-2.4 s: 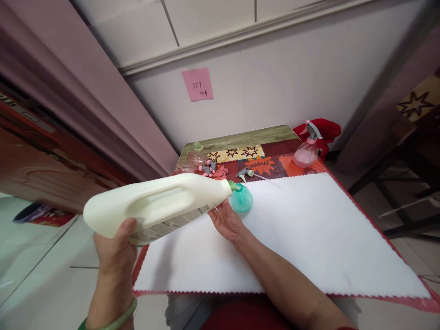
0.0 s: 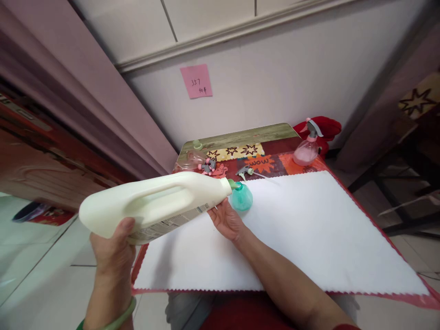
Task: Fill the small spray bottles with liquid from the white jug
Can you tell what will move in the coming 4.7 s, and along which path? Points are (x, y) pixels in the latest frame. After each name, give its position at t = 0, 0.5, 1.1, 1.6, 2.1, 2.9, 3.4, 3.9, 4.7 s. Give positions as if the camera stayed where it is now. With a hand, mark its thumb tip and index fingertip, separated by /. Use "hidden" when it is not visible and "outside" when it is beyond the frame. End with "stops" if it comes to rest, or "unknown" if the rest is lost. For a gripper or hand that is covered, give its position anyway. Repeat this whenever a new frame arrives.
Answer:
white jug with green spout: (159, 204) (160, 205) (160, 205) (160, 205) (160, 205) (161, 206) (173, 209) (178, 205) (164, 208)
left hand: (136, 215)/(124, 204) (135, 215)/(123, 205) (136, 215)/(124, 205) (137, 214)/(123, 202) (136, 213)/(125, 204) (139, 216)/(129, 206) (139, 226)/(149, 211) (159, 220)/(154, 210) (148, 219)/(146, 215)
right hand: (225, 197)/(216, 190) (225, 197)/(216, 190) (225, 197)/(215, 191) (225, 196)/(216, 191) (224, 197)/(215, 192) (225, 197)/(215, 191) (206, 212)/(211, 191) (189, 217)/(202, 185) (221, 246)/(217, 242)

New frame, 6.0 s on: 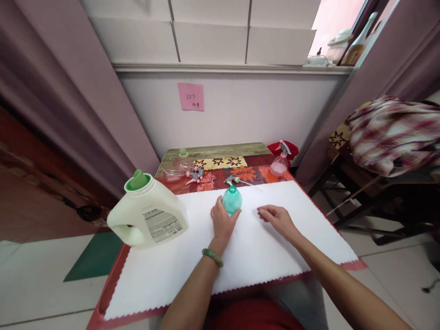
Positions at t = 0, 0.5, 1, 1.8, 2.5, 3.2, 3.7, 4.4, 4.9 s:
green translucent spray bottle: (232, 201) (232, 202) (232, 202) (232, 202) (233, 202) (237, 207) (242, 218) (246, 225) (245, 228)
grey and pale green spray head with tube: (233, 180) (233, 181) (235, 178) (243, 144) (233, 176) (246, 171) (254, 173) (259, 173) (267, 176)
left hand: (238, 209)/(222, 196) (240, 212)/(220, 195) (238, 212)/(222, 196) (238, 211)/(224, 197) (242, 211)/(222, 195) (240, 216)/(231, 201) (225, 216)/(244, 216) (225, 218)/(252, 224) (224, 218)/(253, 230)
right hand: (260, 210)/(257, 212) (233, 184)/(236, 180) (238, 179)/(241, 180) (243, 153)/(245, 155) (233, 184)/(236, 182) (248, 180)/(244, 178) (259, 186)/(251, 182) (270, 191)/(261, 188) (270, 191)/(262, 186)

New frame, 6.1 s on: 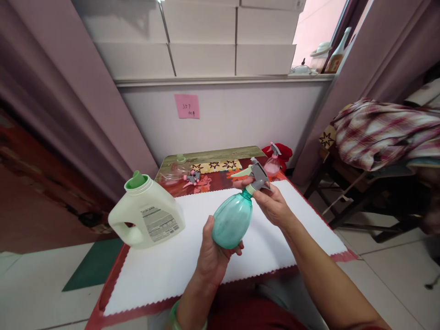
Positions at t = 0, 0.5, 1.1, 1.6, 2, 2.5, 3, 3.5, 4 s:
grey and pale green spray head with tube: (256, 174) (251, 172) (250, 169) (250, 174) (254, 173) (254, 175) (254, 174) (267, 185) (269, 183)
left hand: (214, 213)/(231, 216) (218, 217)/(231, 216) (237, 228)/(210, 209) (189, 235)/(200, 211) (225, 224)/(219, 213) (193, 225)/(201, 207) (240, 234)/(207, 213) (192, 227)/(210, 208) (243, 233)/(213, 213)
right hand: (254, 193)/(246, 185) (253, 184)/(243, 184) (251, 182)/(242, 182) (252, 187)/(242, 186) (254, 186)/(245, 185) (252, 191)/(244, 188) (250, 185)/(241, 187) stops

